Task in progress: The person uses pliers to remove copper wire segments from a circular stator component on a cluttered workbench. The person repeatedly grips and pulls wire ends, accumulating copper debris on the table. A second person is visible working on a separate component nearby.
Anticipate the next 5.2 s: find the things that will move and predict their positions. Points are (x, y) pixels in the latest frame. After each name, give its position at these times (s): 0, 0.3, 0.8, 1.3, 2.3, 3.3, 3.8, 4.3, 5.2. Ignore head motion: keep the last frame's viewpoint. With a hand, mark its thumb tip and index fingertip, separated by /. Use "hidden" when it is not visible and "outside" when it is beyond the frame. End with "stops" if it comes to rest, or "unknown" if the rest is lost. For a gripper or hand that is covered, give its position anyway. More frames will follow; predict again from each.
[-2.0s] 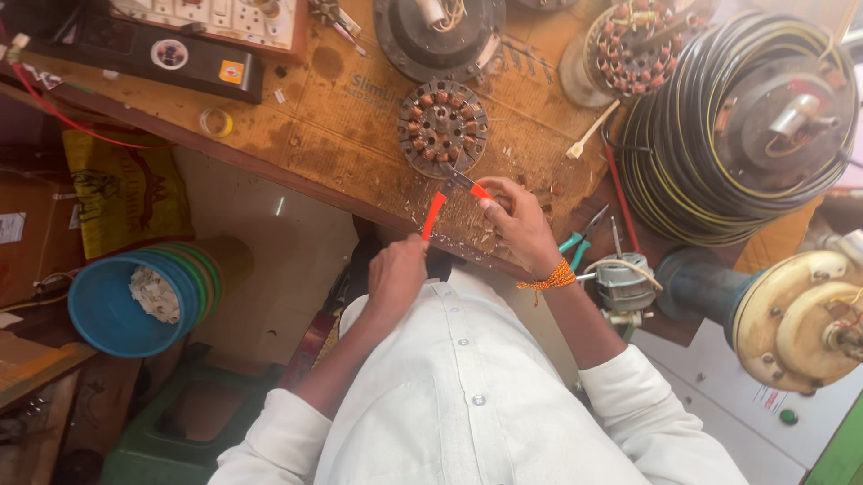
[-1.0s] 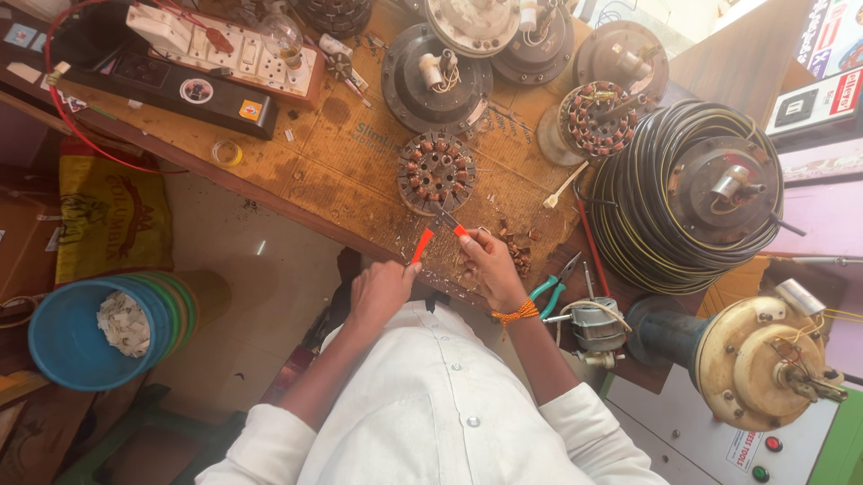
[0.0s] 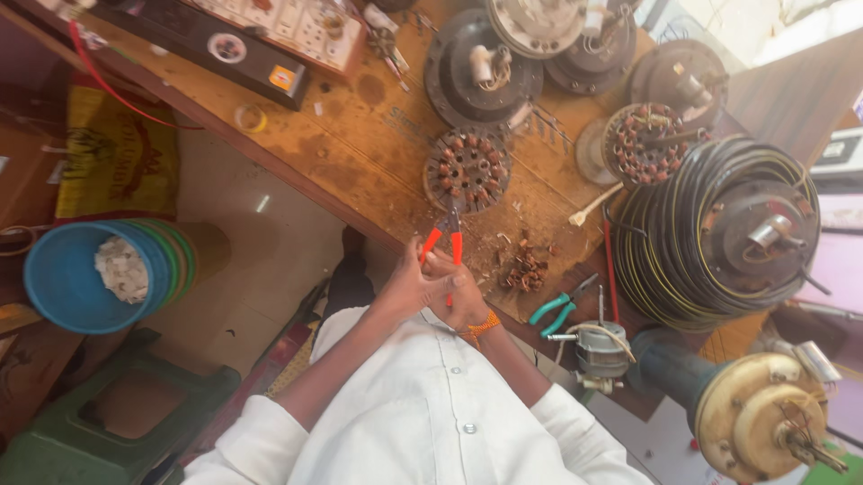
red-handled cutting pliers: (446, 240) (448, 235) (450, 231) (491, 247) (567, 170) stops
teal-handled long-nose pliers: (561, 304) (561, 304) (561, 304) (561, 304) (561, 304) (561, 304) (561, 304) (561, 304) (591, 295)
circular stator with cut copper coils: (467, 171) (467, 171) (467, 171) (467, 171) (521, 173) (514, 157) (485, 162) (482, 157) (460, 181)
left hand: (467, 274)/(416, 227) (469, 275)/(417, 229) (459, 276)/(423, 234) (421, 188)/(421, 168) (517, 145)/(511, 148) (352, 158)/(387, 176) (381, 138)/(410, 159) (468, 157)/(460, 130) (470, 136)/(461, 130)
right hand: (417, 282)/(408, 277) (433, 246)/(420, 250) (426, 242)/(418, 257) (478, 274)/(492, 235) (609, 196)/(577, 163) (482, 187)/(529, 113) (469, 179)/(501, 128) (553, 334)/(555, 325) (594, 290)/(607, 294)

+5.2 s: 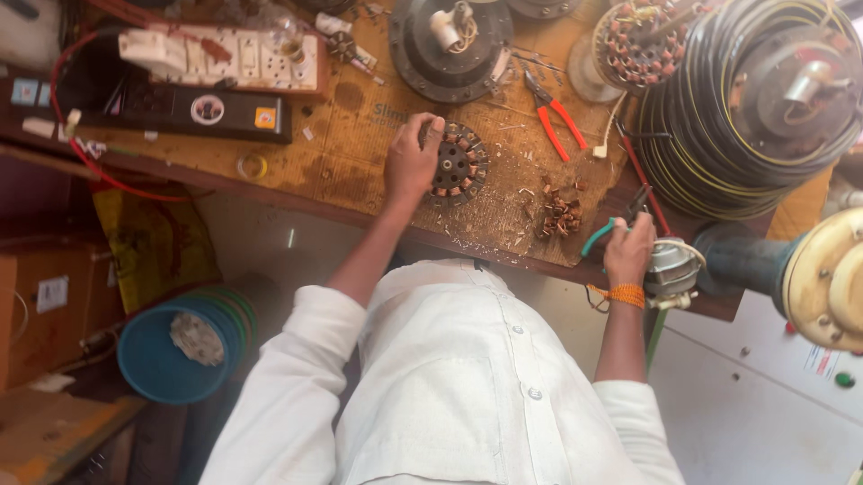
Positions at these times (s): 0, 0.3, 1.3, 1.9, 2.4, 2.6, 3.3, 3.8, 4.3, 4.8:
teal-handled long-nose pliers: (618, 224) (585, 216) (484, 216) (492, 220) (529, 227) (571, 237) (561, 231) (517, 229) (514, 220) (509, 233)
circular stator with cut copper coils: (449, 164) (439, 171) (435, 175) (439, 177) (430, 180) (440, 175) (458, 167) (461, 169) stops
left hand: (440, 118)/(431, 116) (446, 126)/(446, 124) (442, 124)/(435, 129) (442, 126)/(437, 130) (433, 131)/(435, 134) (438, 125)/(434, 137) (467, 136)/(467, 121) (461, 134)/(451, 122) (462, 136)/(453, 124) (462, 141)/(454, 125)
right hand: (618, 217)/(634, 216) (600, 219)/(604, 201) (485, 230)/(479, 203) (490, 242)/(500, 234) (509, 240)/(515, 236) (551, 243)/(565, 247) (579, 244)/(583, 218) (514, 229)/(517, 206) (516, 228)/(516, 208) (503, 230)/(504, 204)

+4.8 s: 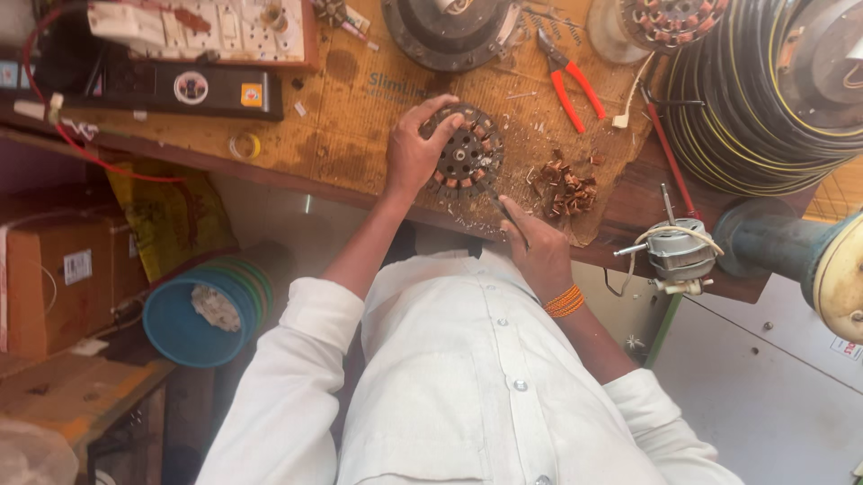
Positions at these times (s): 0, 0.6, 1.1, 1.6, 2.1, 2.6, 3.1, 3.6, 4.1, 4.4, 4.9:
teal-handled long-nose pliers: (510, 216) (512, 214) (498, 209) (591, 228) (551, 224) (505, 214) (498, 211) (494, 224) (496, 224) (493, 226) (509, 222)
left hand: (460, 115)/(452, 96) (461, 118)/(454, 101) (459, 119)/(454, 107) (457, 115)/(452, 102) (431, 116)/(425, 110) (472, 127)/(461, 103) (475, 132)/(462, 102) (483, 136)/(443, 68) (482, 129)/(459, 94) (479, 130)/(459, 101) (478, 129)/(454, 97)
right hand: (502, 215)/(504, 186) (494, 227)/(508, 198) (491, 212)/(499, 207) (571, 228)/(589, 234) (563, 234)/(570, 207) (502, 228)/(504, 199) (497, 213)/(516, 179) (482, 236)/(485, 237) (491, 244)/(479, 217) (496, 226)/(470, 227) (498, 233)/(507, 231)

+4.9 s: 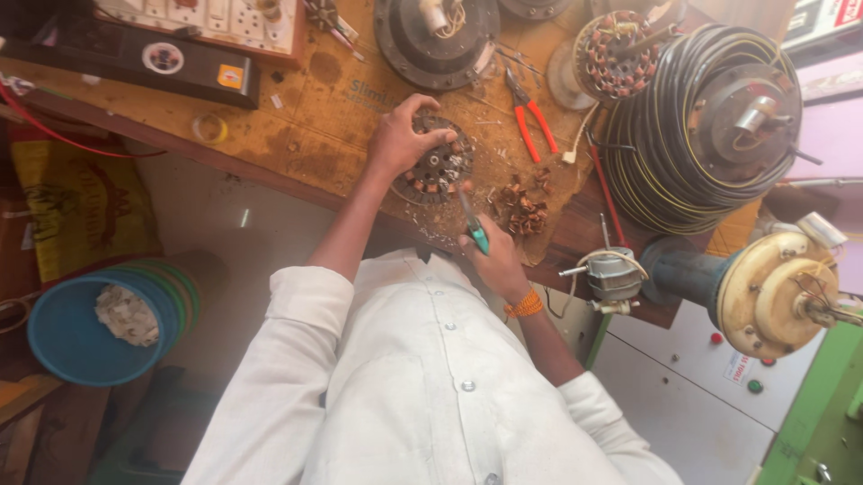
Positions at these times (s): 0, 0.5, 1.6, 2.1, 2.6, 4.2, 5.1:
teal-handled long-nose pliers: (475, 228) (529, 243) (493, 215) (492, 221) (484, 217) (486, 220) (552, 218)
circular stator with cut copper coils: (433, 160) (437, 161) (453, 162) (450, 165) (451, 164) (467, 156) (459, 151)
left hand: (455, 136)/(433, 105) (447, 130)/(447, 113) (468, 133)/(464, 118) (470, 135)/(464, 118) (470, 135)/(462, 120) (500, 136)/(486, 92) (460, 109)/(443, 111)
right hand: (464, 237)/(472, 237) (538, 239)/(537, 230) (500, 231)/(497, 215) (483, 226)/(492, 201) (491, 230)/(497, 221) (487, 231)/(489, 209) (553, 231)/(562, 211)

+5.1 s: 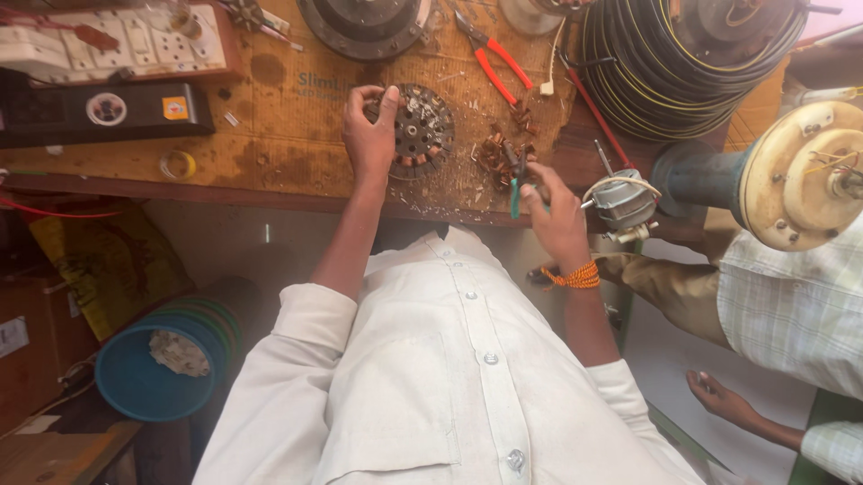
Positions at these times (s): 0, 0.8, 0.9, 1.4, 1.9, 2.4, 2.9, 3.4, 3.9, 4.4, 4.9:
teal-handled long-nose pliers: (519, 176) (457, 192) (459, 191) (458, 193) (447, 204) (454, 197) (458, 189) (474, 186) (521, 187) (465, 184) (454, 186)
left hand: (396, 90)/(384, 96) (420, 101)/(406, 90) (419, 101)/(405, 90) (421, 103)/(403, 85) (421, 103)/(402, 88) (425, 92)/(409, 88) (426, 88)/(404, 84) (429, 86)/(408, 86) (406, 96)/(399, 83) (408, 86)/(402, 89) (422, 106)/(416, 91)
right hand: (522, 190)/(529, 166) (459, 203)/(458, 174) (458, 204)/(455, 175) (455, 205)/(467, 193) (442, 215)/(448, 210) (450, 216)/(443, 207) (448, 188)/(443, 206) (467, 194)/(473, 198) (527, 185)/(531, 169) (472, 198)/(469, 170) (460, 204)/(457, 177)

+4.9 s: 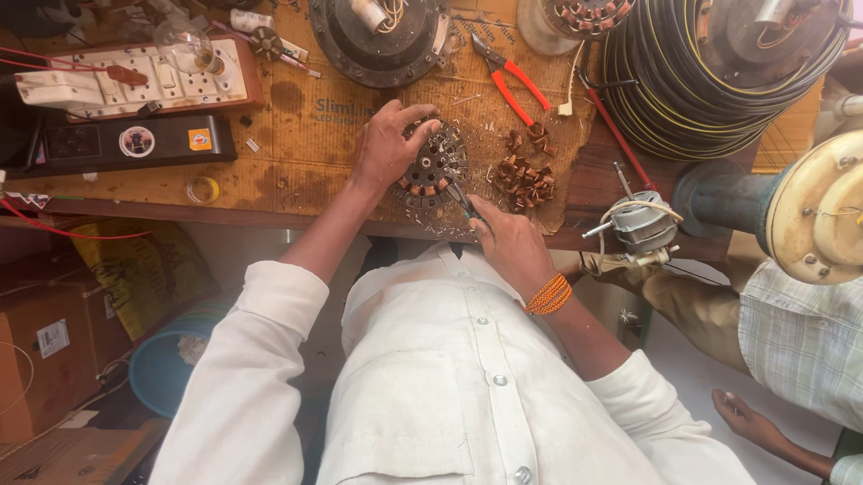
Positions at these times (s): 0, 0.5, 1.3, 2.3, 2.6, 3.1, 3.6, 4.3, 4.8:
teal-handled long-nose pliers: (468, 207) (473, 224) (462, 235) (534, 210) (535, 218) (477, 218) (470, 220) (464, 229) (457, 234)
left hand: (436, 126)/(431, 110) (441, 127)/(427, 115) (453, 129)/(423, 73) (448, 116)/(431, 108) (422, 109)/(407, 99) (433, 111)/(426, 115) (437, 115)/(433, 113) (431, 113)/(417, 112) (432, 109)/(414, 113)
right hand: (474, 226)/(471, 198) (475, 238)/(481, 231) (471, 239)/(460, 248) (520, 214)/(528, 211) (539, 217)/(547, 197) (482, 232)/(483, 206) (471, 227)/(479, 206) (466, 233)/(457, 241) (453, 234)/(454, 214)

